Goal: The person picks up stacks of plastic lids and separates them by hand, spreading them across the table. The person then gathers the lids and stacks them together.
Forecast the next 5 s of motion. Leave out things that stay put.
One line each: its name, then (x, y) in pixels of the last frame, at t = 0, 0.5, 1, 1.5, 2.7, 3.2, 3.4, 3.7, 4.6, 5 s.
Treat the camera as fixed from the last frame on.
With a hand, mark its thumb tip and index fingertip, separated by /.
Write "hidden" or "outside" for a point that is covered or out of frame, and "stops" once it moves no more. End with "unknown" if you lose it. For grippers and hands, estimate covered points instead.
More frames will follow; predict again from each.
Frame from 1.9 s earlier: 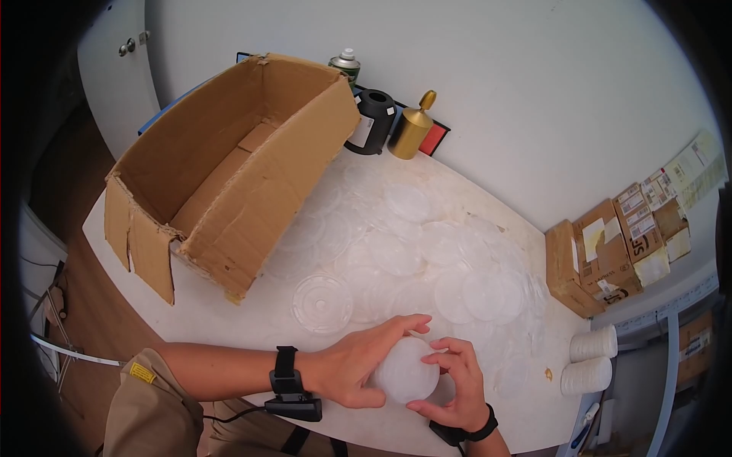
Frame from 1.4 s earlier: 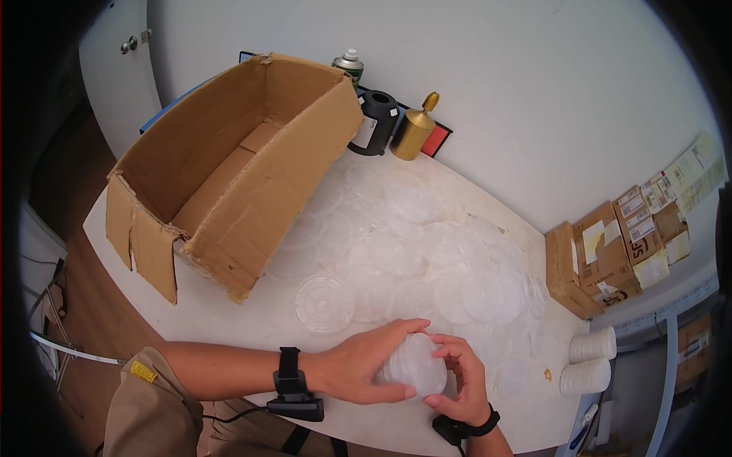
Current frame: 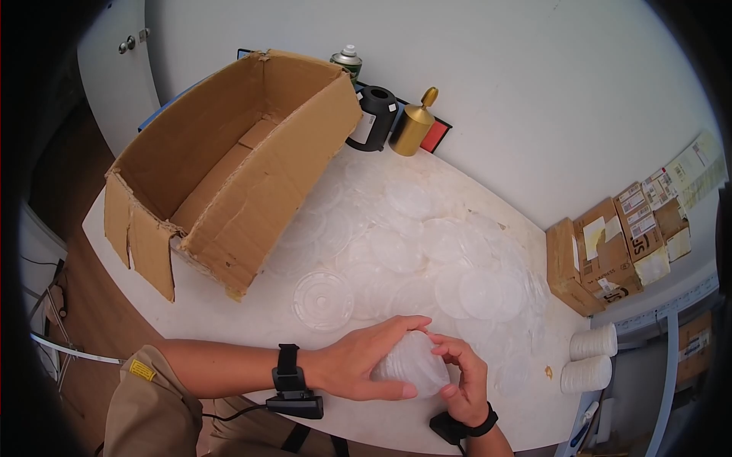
translucent plastic lid: (428, 359) (444, 350) (505, 341) hidden hidden hidden hidden hidden hidden hidden
right hand: (438, 385)/(437, 348) (460, 370)/(456, 350) (510, 347)/(508, 337) (435, 387)/(447, 364) (467, 367)/(465, 370) (507, 332)/(513, 321) (484, 340)/(492, 327) (425, 392)/(435, 382) (472, 368)/(472, 368) (481, 352)/(486, 345)

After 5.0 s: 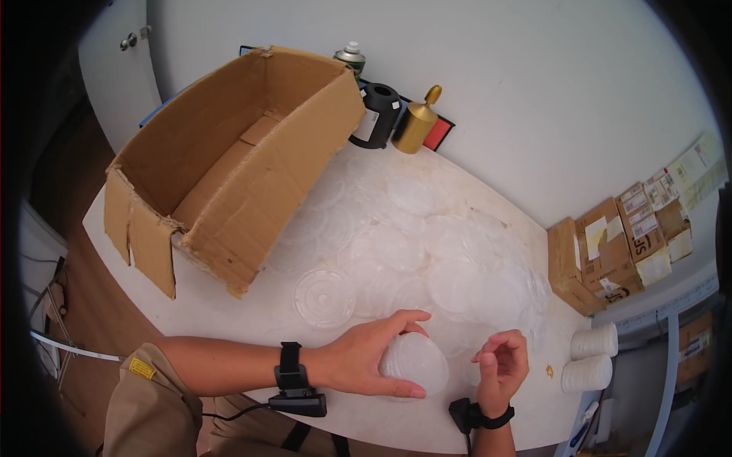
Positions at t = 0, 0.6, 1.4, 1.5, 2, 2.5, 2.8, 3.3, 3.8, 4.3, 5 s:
translucent plastic lid: hidden hidden (443, 348) (446, 348) (509, 327) hidden hidden hidden hidden hidden hidden
translucent plastic lid: hidden hidden hidden hidden hidden hidden hidden (416, 361) (486, 324) hidden hidden
left hand: (419, 396)/(427, 316) (414, 393)/(429, 314) (419, 393)/(425, 315) (416, 392)/(425, 315) (412, 399)/(428, 318) (412, 393)/(431, 318) (420, 390)/(427, 318) (421, 389)/(424, 316) (410, 405)/(430, 313) (417, 394)/(423, 344) (417, 395)/(426, 320)
right hand: (484, 351)/(488, 343) (428, 390)/(438, 385) (466, 364)/(466, 362) (469, 361)/(468, 359) (508, 341)/(511, 337) (423, 396)/(434, 383) (422, 397)/(433, 387) (427, 390)/(439, 384) (493, 357)/(497, 353) (427, 392)/(436, 380) (430, 388)/(437, 383)

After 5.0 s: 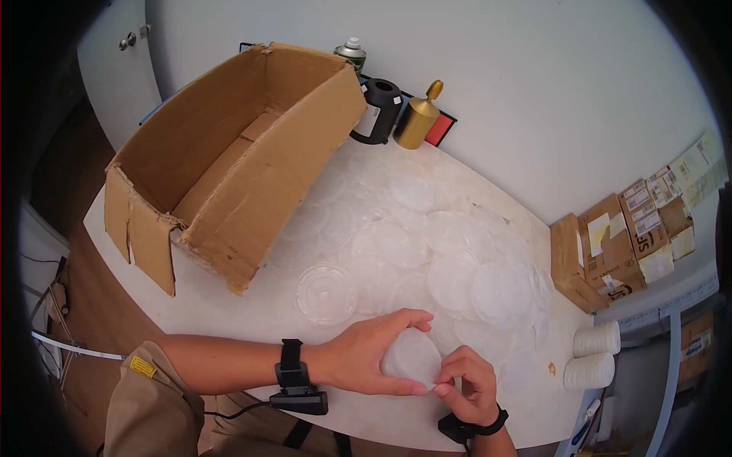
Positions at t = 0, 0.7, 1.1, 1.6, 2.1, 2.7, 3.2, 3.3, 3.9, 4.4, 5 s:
stack of translucent plastic lids: (409, 362) (397, 364) (397, 364) (397, 365) (398, 366) (397, 366) (400, 367) (402, 366) (409, 366) (413, 377) (420, 367)
translucent plastic lid: (419, 356) (420, 357) (420, 358) (419, 358) (419, 360) (416, 361) (418, 362) (419, 363) (469, 348) (553, 290) hidden
left hand: (419, 392)/(428, 317) (392, 342)/(426, 308) (392, 339)/(427, 311) (391, 339)/(426, 312) (398, 342)/(427, 314) (387, 351)/(426, 317) (403, 369)/(428, 317) (406, 374)/(428, 319) (417, 385)/(431, 325) (403, 409)/(436, 338) (412, 401)/(436, 322)

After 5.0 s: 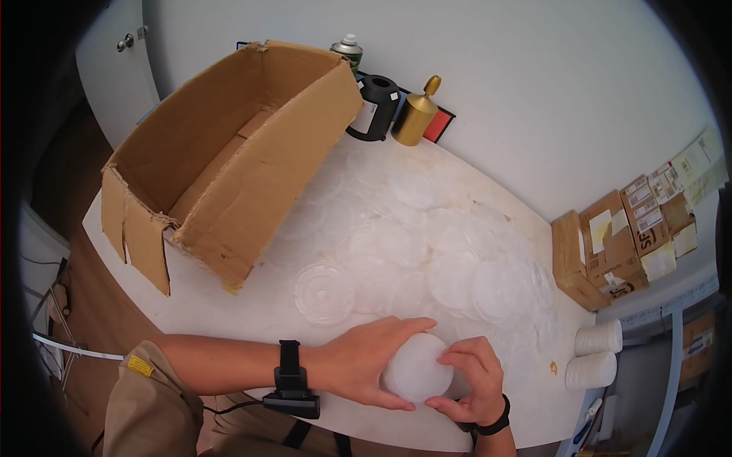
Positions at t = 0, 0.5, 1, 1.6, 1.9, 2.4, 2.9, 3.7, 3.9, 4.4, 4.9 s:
stack of translucent plastic lids: (417, 367) (409, 361) (405, 361) stops
translucent plastic lid: hidden hidden (427, 361) (476, 334) (488, 319) hidden hidden hidden hidden hidden hidden
translucent plastic lid: hidden hidden hidden hidden hidden hidden hidden (428, 360) (448, 352) (462, 343) hidden
left hand: (410, 401)/(434, 321) (413, 396)/(429, 323) (411, 392)/(428, 326) (414, 387)/(428, 324) (413, 388)/(427, 327) (414, 389)/(427, 329) (417, 391)/(426, 328) (415, 387)/(426, 325) (416, 387)/(427, 326) (417, 385)/(425, 322) (411, 385)/(426, 331)
right hand: (422, 396)/(444, 360) (422, 396)/(440, 366) (424, 395)/(432, 389) (489, 364)/(496, 362) (499, 352)/(503, 353) (506, 350)/(512, 352) (457, 374)/(470, 358) (438, 387)/(440, 384) (466, 371)/(468, 370) (498, 349)/(485, 342) (504, 344)/(518, 310)

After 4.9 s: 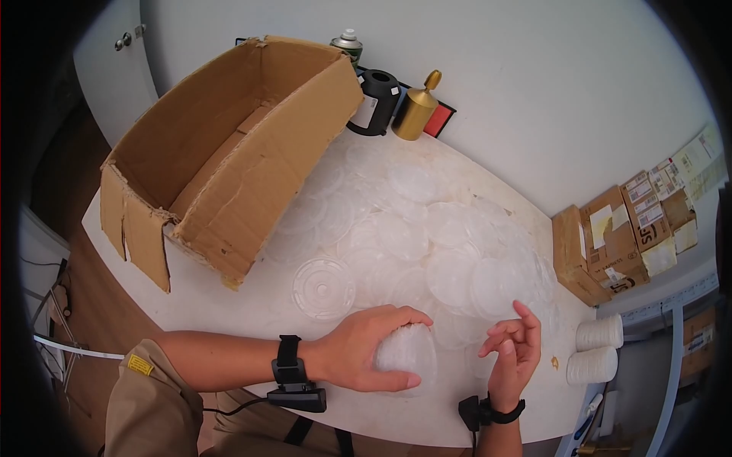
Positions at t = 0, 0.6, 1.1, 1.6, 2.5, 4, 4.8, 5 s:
translucent plastic lid: hidden (429, 352) (471, 338) hidden hidden hidden hidden hidden
translucent plastic lid: hidden hidden hidden hidden (426, 353) (452, 348) hidden hidden
left hand: (414, 380)/(429, 325) (421, 378)/(427, 321) (421, 378)/(428, 320) (423, 379)/(427, 323) (422, 373)/(426, 320) (406, 368)/(428, 316) (420, 369)/(423, 322) (416, 368)/(427, 317)
right hand: (507, 338)/(520, 304) (435, 386)/(442, 381) (484, 356)/(484, 355) (511, 327)/(521, 304) (433, 385)/(440, 381) (471, 367)/(472, 365) (427, 392)/(444, 365) (436, 381)/(450, 342)

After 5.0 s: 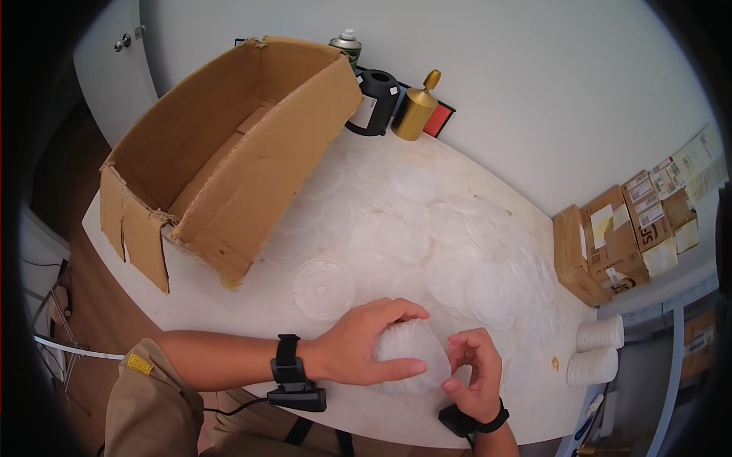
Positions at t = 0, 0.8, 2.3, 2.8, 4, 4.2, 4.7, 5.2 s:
stack of translucent plastic lids: (406, 358) (402, 358) (403, 357) (392, 365) (390, 363) (389, 363) (395, 362) (396, 363)
translucent plastic lid: (431, 353) (471, 346) hidden hidden hidden hidden hidden hidden
left hand: (414, 369)/(426, 318) (419, 372)/(423, 324) (414, 377)/(424, 321) (401, 339)/(421, 325) (388, 347)/(421, 326) (390, 351)/(422, 325) (388, 367)/(425, 324) (387, 376)/(429, 330)
right hand: (435, 382)/(449, 343) (493, 335)/(491, 325) (426, 390)/(434, 384) (412, 398)/(420, 394) (407, 399)/(417, 393) (407, 398)/(417, 392) (408, 396)/(416, 385) (409, 397)/(413, 381)

